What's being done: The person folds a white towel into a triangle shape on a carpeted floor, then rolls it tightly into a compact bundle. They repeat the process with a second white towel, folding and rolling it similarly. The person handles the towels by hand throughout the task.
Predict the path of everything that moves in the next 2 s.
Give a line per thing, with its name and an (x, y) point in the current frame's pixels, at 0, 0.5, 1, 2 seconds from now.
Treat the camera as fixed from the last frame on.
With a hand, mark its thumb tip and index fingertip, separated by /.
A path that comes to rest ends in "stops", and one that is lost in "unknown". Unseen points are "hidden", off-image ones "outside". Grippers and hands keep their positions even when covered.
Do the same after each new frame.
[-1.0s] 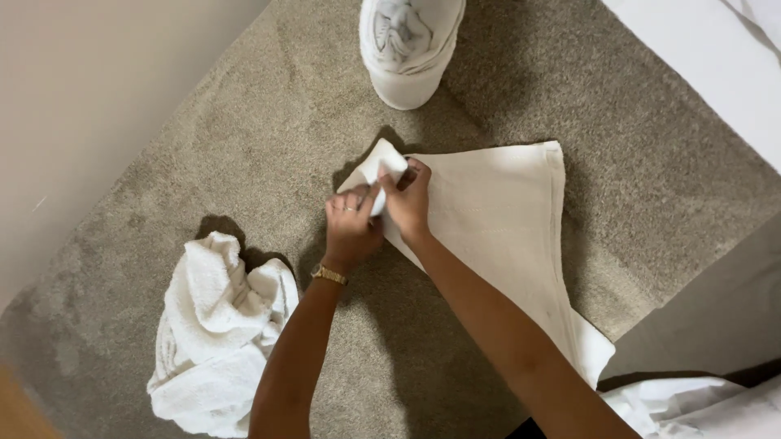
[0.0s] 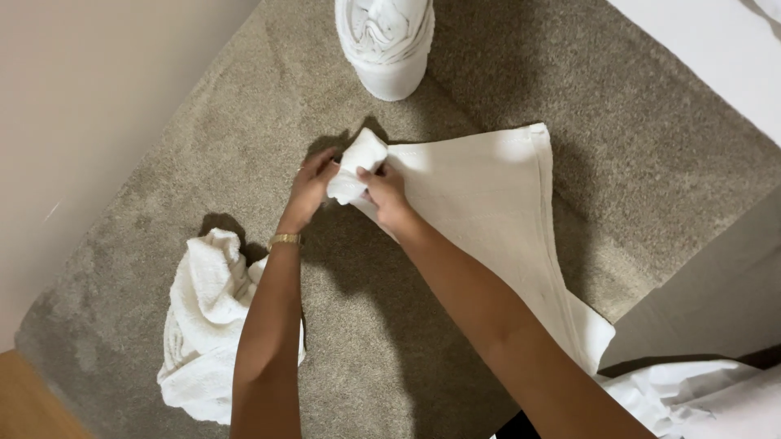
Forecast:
left hand: (342, 164)/(340, 150) (373, 200)/(363, 165) (359, 203)/(353, 146) (386, 204)/(370, 175)
right hand: (357, 167)/(373, 163) (378, 185)/(394, 181) (372, 173)/(374, 173) (399, 186)/(414, 185)

